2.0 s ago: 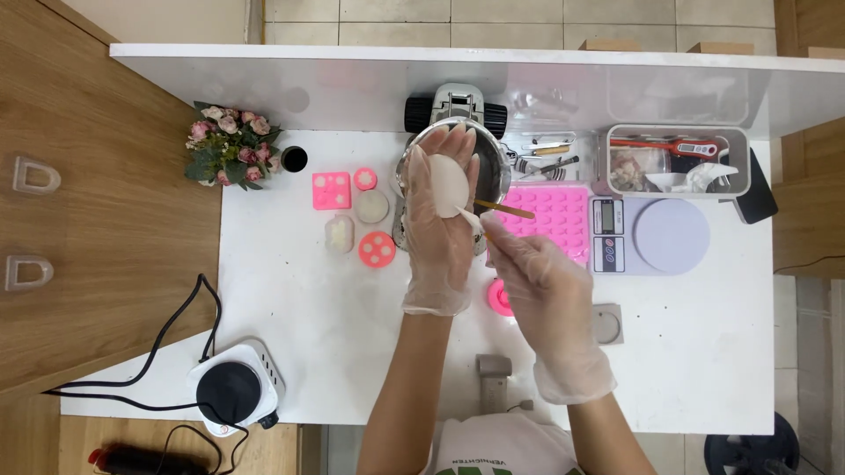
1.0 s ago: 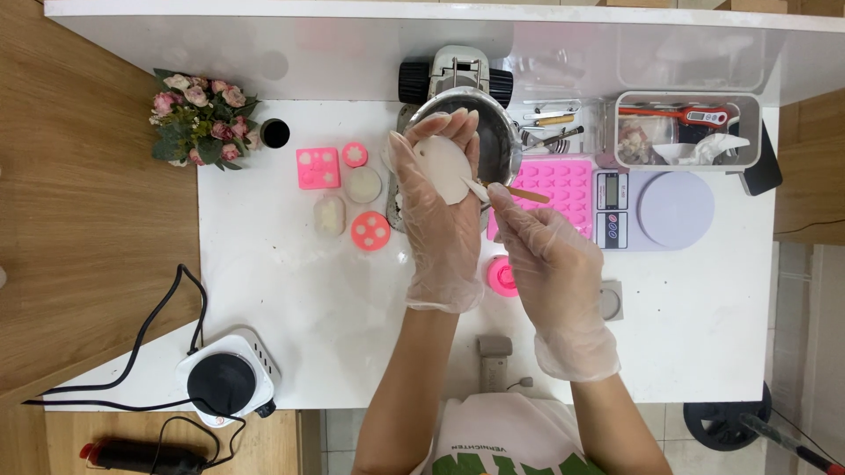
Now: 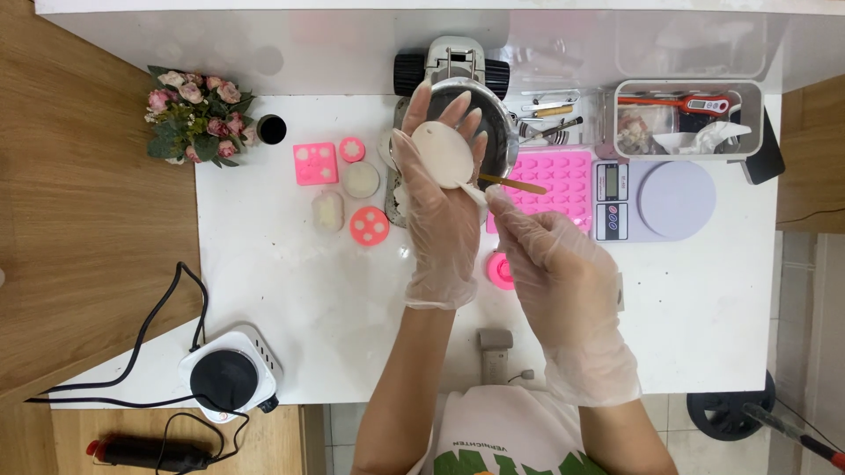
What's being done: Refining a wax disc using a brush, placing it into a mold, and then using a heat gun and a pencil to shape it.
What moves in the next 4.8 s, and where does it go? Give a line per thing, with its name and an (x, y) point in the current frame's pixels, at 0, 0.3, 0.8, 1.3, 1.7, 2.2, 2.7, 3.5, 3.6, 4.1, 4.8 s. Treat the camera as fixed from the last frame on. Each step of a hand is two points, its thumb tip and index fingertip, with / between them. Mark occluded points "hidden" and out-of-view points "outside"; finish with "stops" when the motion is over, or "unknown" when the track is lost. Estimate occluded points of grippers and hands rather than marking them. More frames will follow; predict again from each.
round white wax disc: (442, 154) (442, 158) (448, 166) (444, 169) (449, 172) (443, 160) (440, 163) (446, 164) (450, 160) (441, 171) (449, 175)
yellow-handled palette knife: (492, 207) (498, 199) (491, 211) (495, 198) (494, 184) (492, 202) (487, 197) (495, 173) (493, 181) (484, 205) (498, 183)
left hand: (397, 140)/(424, 91) (399, 141)/(434, 105) (404, 145)/(437, 121) (401, 145)/(437, 122) (406, 147)/(442, 126) (392, 146)/(426, 103) (380, 139)/(434, 122) (397, 137)/(443, 125) (416, 134)/(430, 106) (384, 142)/(433, 132) (409, 137)/(458, 128)
right hand: (500, 230)/(497, 201) (503, 216)/(502, 198) (500, 232)/(495, 204) (498, 222)/(493, 184) (501, 203)/(494, 173) (499, 228)/(490, 187) (491, 216)/(486, 182) (500, 195)/(493, 162) (500, 200)/(494, 169) (491, 227)/(482, 192) (504, 201)/(498, 171)

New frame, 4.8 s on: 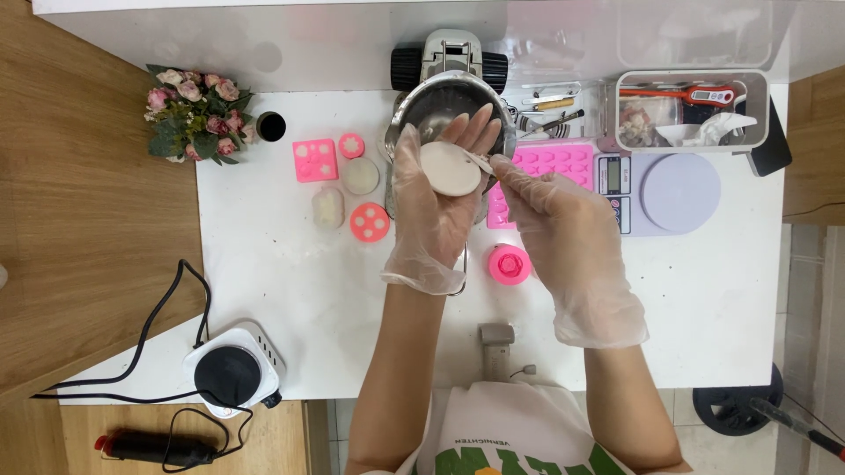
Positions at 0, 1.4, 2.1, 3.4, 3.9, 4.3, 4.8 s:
yellow-handled palette knife: (499, 177) (489, 184) (491, 180) (486, 180) (492, 171) (481, 199) (483, 181)
left hand: (409, 131)/(458, 121) (402, 127)/(451, 119) (399, 126)/(447, 109) (390, 128)/(430, 112) (401, 131)/(423, 103) (380, 134)/(439, 107) (400, 133)/(439, 112)
right hand: (505, 195)/(498, 165) (495, 198)/(487, 169) (497, 197)/(489, 166) (492, 197)/(484, 166) (498, 188)/(490, 154) (486, 220)/(476, 184) (492, 201)/(481, 169)

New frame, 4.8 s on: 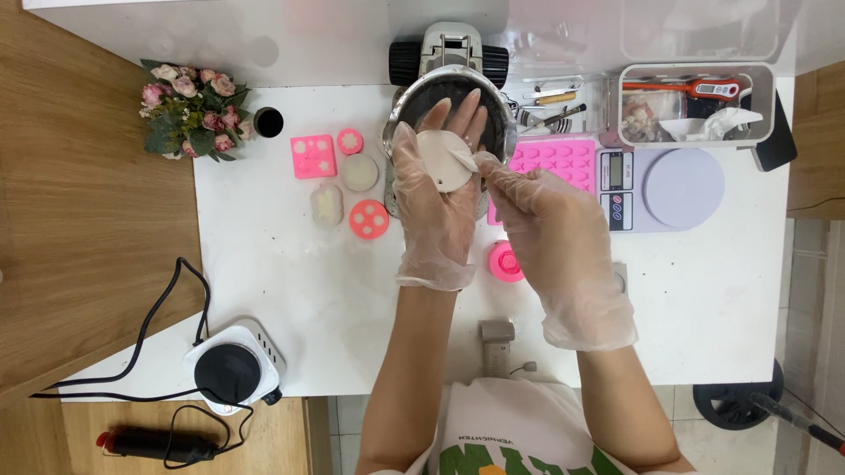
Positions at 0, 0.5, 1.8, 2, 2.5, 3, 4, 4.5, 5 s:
yellow-handled palette knife: (486, 177) (493, 172) (496, 170) (493, 188) (496, 172) (495, 179) (482, 175) (472, 171) (471, 167)
left hand: (401, 128)/(442, 106) (417, 127)/(442, 100) (397, 131)/(453, 108) (397, 125)/(440, 92) (402, 136)/(454, 116) (404, 133)/(441, 106) (406, 119)/(466, 95) (417, 123)/(469, 101) (420, 120)/(474, 107)
right hand: (495, 198)/(484, 165) (498, 188)/(492, 151) (500, 185)/(495, 153) (498, 203)/(490, 173) (504, 187)/(494, 158) (499, 198)/(508, 169) (489, 189)/(490, 161) (489, 174)/(486, 156) (485, 153)/(489, 151)

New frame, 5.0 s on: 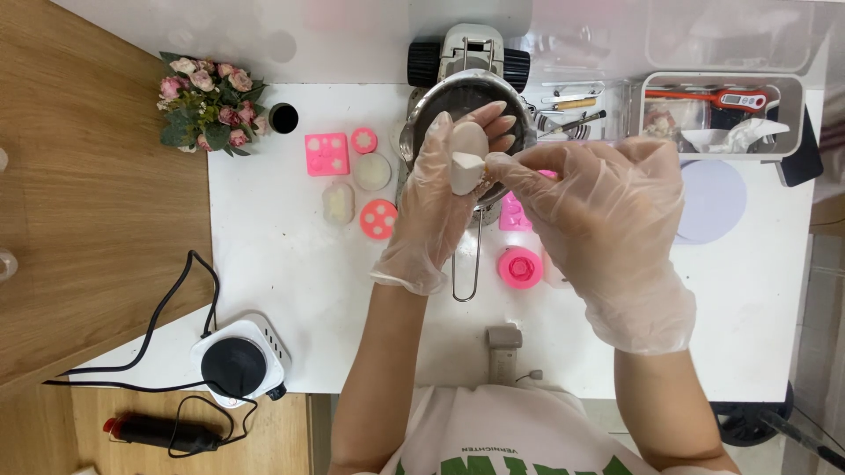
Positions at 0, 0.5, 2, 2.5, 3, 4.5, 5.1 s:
round white wax disc: (467, 157) (466, 154) (449, 98) (452, 98) (446, 96) (450, 95) (457, 102)
yellow-handled palette knife: (491, 166) (494, 162) (510, 191) (489, 212) (502, 187) (481, 199) (480, 202)
left hand: (441, 118)/(495, 108) (442, 117)/(489, 111) (442, 56)/(459, 44) (438, 71)/(450, 48) (421, 61)/(455, 39) (425, 62)/(455, 34) (432, 65)/(478, 42)
right hand: (506, 153)/(510, 151) (524, 158)/(505, 141) (513, 211)/(518, 194) (499, 233)/(496, 211) (505, 211)/(510, 187) (487, 216)/(496, 199) (487, 223)/(495, 204)

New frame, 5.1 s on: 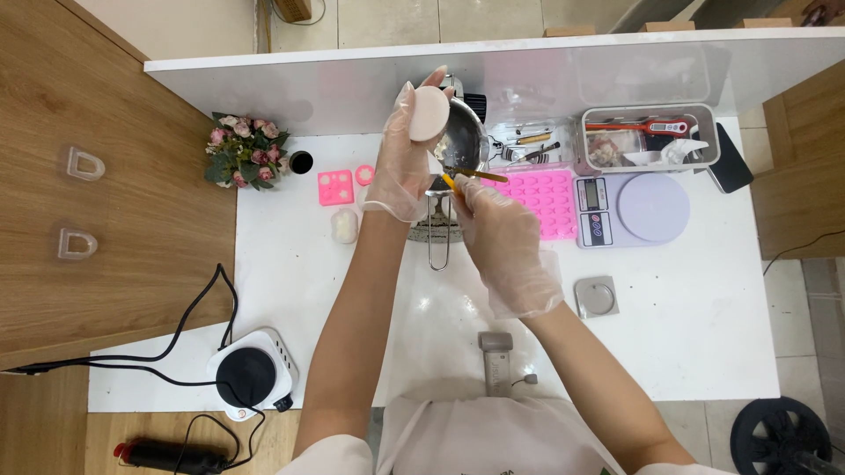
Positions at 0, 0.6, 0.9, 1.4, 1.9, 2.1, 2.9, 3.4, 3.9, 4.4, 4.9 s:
round white wax disc: (428, 113) (430, 111) (421, 118) (421, 126) (421, 139) (430, 138) (427, 140) (430, 142) (426, 139) (437, 149) (441, 154)
yellow-handled palette knife: (450, 182) (452, 180) (470, 161) (484, 160) (488, 151) (466, 156) (448, 162) (452, 151) (458, 166) (488, 151) (474, 160)
left hand: (406, 87)/(438, 73) (410, 86)/(440, 70) (401, 90)/(431, 75) (404, 102)/(431, 92) (395, 113)/(427, 104) (406, 112)/(437, 102) (402, 116)/(433, 109) (403, 116)/(437, 110) (400, 113)/(430, 110) (475, 159)/(434, 114) (464, 182)/(440, 126)
right hand: (457, 197)/(462, 184) (456, 198)/(462, 180) (476, 178)/(482, 159) (490, 174)/(497, 171) (492, 172)/(492, 151) (472, 171)/(471, 153) (460, 179)/(454, 158) (463, 160)/(460, 145) (471, 189)/(461, 160) (486, 171)/(485, 162) (484, 176)/(477, 153)

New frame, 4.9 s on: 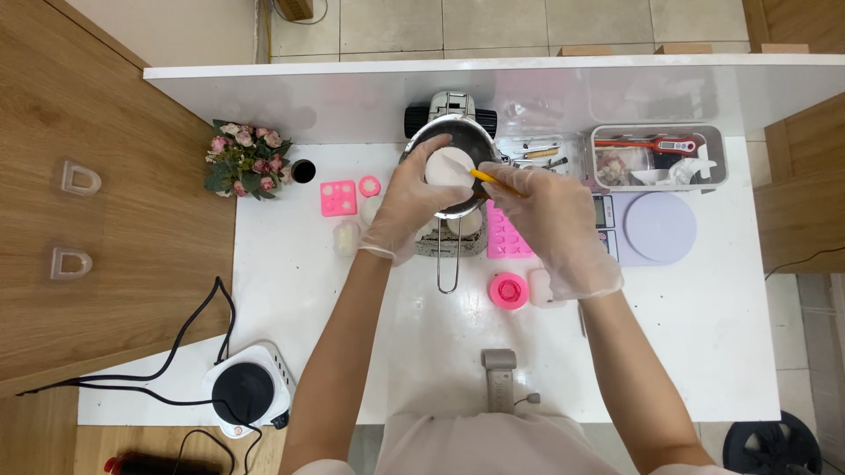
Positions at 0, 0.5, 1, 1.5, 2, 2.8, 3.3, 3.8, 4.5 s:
round white wax disc: (449, 169) (444, 167) (424, 145) (542, 340) (467, 376) (450, 411) (501, 379) (478, 332) (481, 324)
yellow-handled palette knife: (483, 177) (508, 154) (676, 264) (614, 334) (592, 308) (556, 186) (542, 183) (526, 196) (546, 194)
left hand: (472, 199)/(448, 140) (457, 192)/(444, 136) (396, 126)/(423, 113) (498, 304)/(548, 302) (428, 351)/(465, 338) (410, 388)/(450, 374) (466, 364)/(496, 347) (448, 308)/(466, 292) (453, 297)/(476, 285)
right hand: (494, 193)/(487, 169) (511, 171)/(509, 147) (672, 276)/(674, 272) (611, 339)/(613, 335) (585, 316)/(594, 307) (560, 195)/(563, 192) (548, 195)/(552, 179) (537, 198)/(535, 195) (562, 205)/(560, 203)

